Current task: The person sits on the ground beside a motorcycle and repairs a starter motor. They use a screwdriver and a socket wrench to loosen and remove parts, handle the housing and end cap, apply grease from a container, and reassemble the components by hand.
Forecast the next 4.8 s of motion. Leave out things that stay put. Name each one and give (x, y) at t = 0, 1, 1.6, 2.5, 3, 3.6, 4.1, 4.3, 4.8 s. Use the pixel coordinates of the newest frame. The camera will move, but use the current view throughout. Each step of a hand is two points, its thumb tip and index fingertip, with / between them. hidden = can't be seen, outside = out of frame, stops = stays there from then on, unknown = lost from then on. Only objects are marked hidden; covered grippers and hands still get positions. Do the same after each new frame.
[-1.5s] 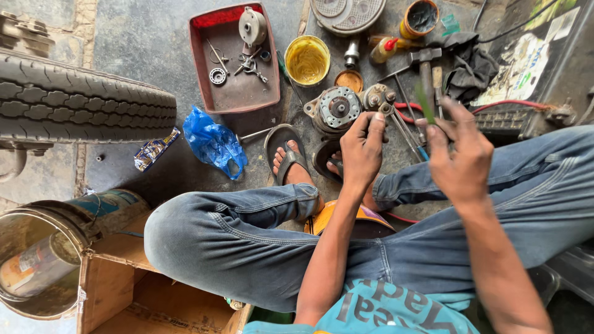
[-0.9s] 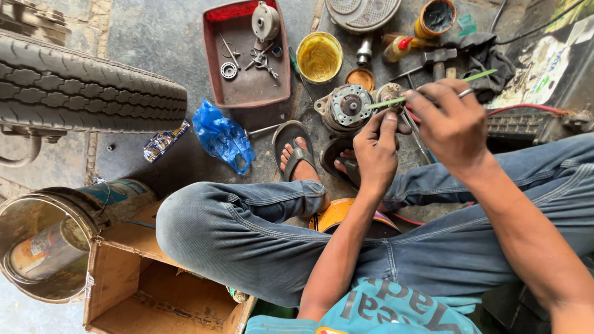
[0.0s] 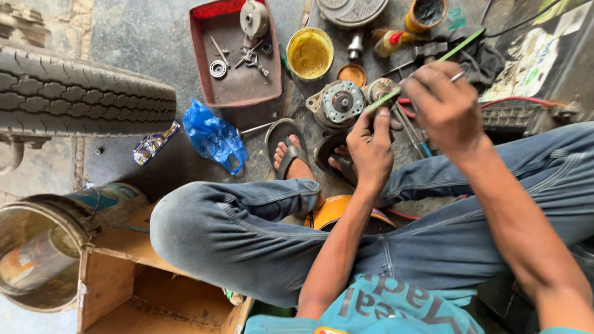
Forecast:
green hacksaw blade: (427, 69) (417, 73) (419, 82) (422, 78) (420, 82) (391, 98) hidden hidden hidden
right hand: (412, 97)/(404, 83) (409, 97)/(403, 90) (403, 94)/(399, 89) (415, 97)/(408, 87) (422, 95)/(416, 89) (414, 94)/(405, 93) (413, 101)/(399, 95) (409, 92)/(398, 85) (407, 103)/(398, 96)

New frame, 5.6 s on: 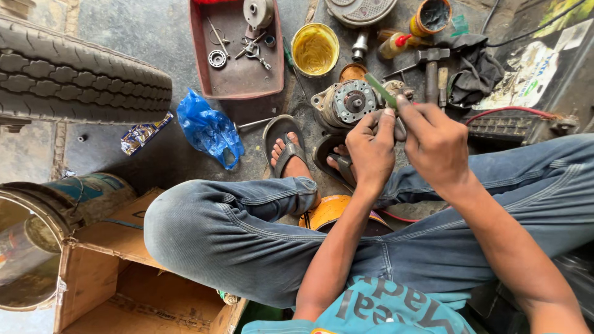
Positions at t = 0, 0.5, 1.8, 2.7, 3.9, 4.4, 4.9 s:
green hacksaw blade: (384, 94) (388, 97) (453, 70) hidden hidden hidden hidden
right hand: (412, 123)/(401, 101) (416, 130)/(405, 103) (454, 101)/(457, 100) (397, 89)/(396, 82) (316, 139)/(314, 124) (372, 83)/(368, 58) (408, 157)/(401, 141)

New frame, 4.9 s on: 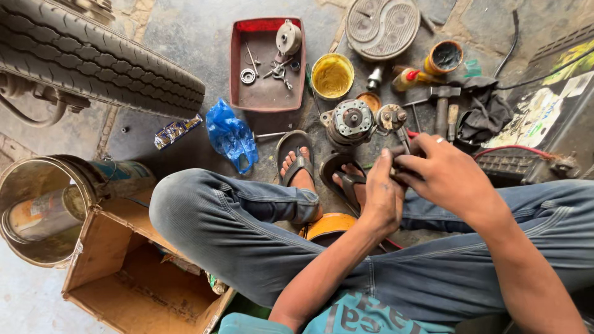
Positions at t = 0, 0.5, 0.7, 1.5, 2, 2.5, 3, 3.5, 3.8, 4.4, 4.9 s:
small metal nut: hidden (433, 131) (445, 117) (411, 120) (392, 122) (400, 139) (401, 142) (402, 144) (408, 137) (423, 121) (436, 106)
left hand: (382, 151)/(405, 147) (383, 147)/(379, 139) (400, 142)/(381, 129) (388, 135)/(378, 114) (382, 127)/(382, 113) (392, 151)/(388, 131) (396, 147)/(389, 135) (401, 150)/(394, 135) (399, 144)/(387, 133) (393, 140)/(385, 125) (399, 134)/(387, 128)
right hand: (404, 179)/(399, 162) (438, 142)/(433, 127) (455, 122)/(444, 111) (393, 134)/(387, 141) (392, 138)/(388, 135) (408, 140)/(408, 133) (415, 136)/(405, 127) (406, 150)/(404, 135) (405, 128)/(407, 123) (395, 120)/(398, 112) (436, 112)/(432, 101)

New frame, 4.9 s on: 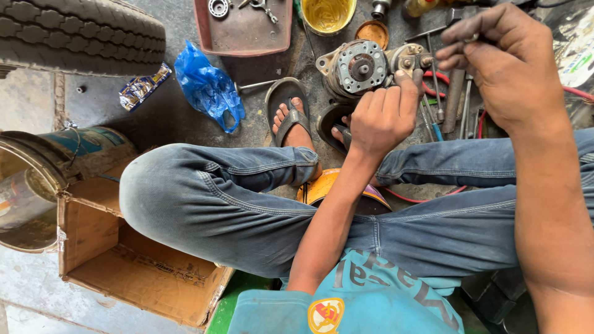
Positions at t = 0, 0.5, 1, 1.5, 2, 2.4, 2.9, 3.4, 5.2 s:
small metal nut: (471, 37) (440, 40) (425, 56) (472, 33) (462, 47) (411, 58) (409, 61) stops
left hand: (416, 76)/(401, 71) (417, 84)/(402, 68) (412, 89)/(401, 69) (408, 87)/(401, 68) (405, 88)/(401, 66) (405, 87)/(404, 63) (421, 82)/(408, 70) (417, 86)/(405, 70) (412, 88)/(400, 69)
right hand: (469, 45)/(467, 31) (437, 49)/(437, 24) (427, 61)/(431, 41) (485, 29)/(470, 26) (460, 54)/(455, 38) (424, 64)/(422, 53) (423, 73)/(411, 63) (426, 70)/(416, 55) (435, 79)/(426, 61)

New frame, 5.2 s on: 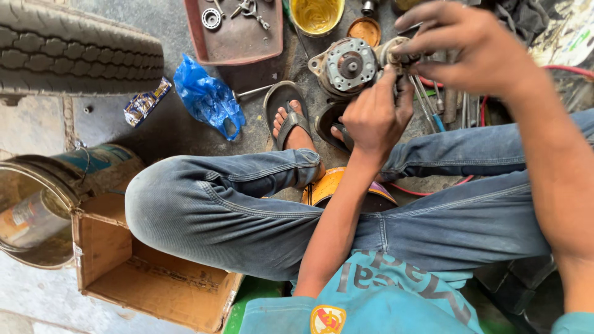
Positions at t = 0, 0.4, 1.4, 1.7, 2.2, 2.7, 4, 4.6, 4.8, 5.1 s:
starter motor: (353, 66) (357, 65) (364, 62) (360, 62) (361, 62) (371, 61) (354, 68) (361, 58) stops
steel T-handle socket wrench: hidden (430, 98) (430, 98) (430, 98) (447, 89) (465, 79) hidden hidden hidden hidden
blue-handled T wrench: (437, 121) (437, 121) (441, 104) (444, 97) (423, 108) stops
left hand: (406, 80)/(391, 63) (397, 64)/(386, 52) (387, 83)/(400, 59) (398, 62)/(391, 50) (398, 64)/(391, 51) (374, 60)/(376, 25) (487, 119)/(511, 77) (402, 70)/(394, 38) (399, 64)/(396, 39) (394, 65)/(391, 41)
right hand: (427, 70)/(416, 52) (453, 53)/(458, 31) (416, 81)/(422, 75) (428, 67)/(437, 59) (402, 95)/(412, 81) (463, 67)/(472, 63) outside/(555, 67) outside outside/(553, 4) outside

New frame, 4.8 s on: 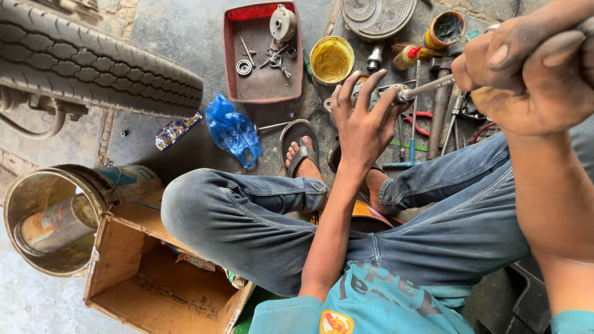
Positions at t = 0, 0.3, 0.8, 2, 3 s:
steel T-handle socket wrench: (439, 83) (443, 61) (450, 65) (439, 73) (454, 67)
left hand: (398, 108)/(396, 88) (394, 108)/(392, 90) (390, 130)/(371, 69) (381, 123)/(358, 78) (378, 118)/(347, 84)
right hand: (563, 48)/(495, 62) (556, 35)/(482, 45) (517, 40)/(488, 38) (495, 41)/(478, 58) (535, 17)/(508, 24)

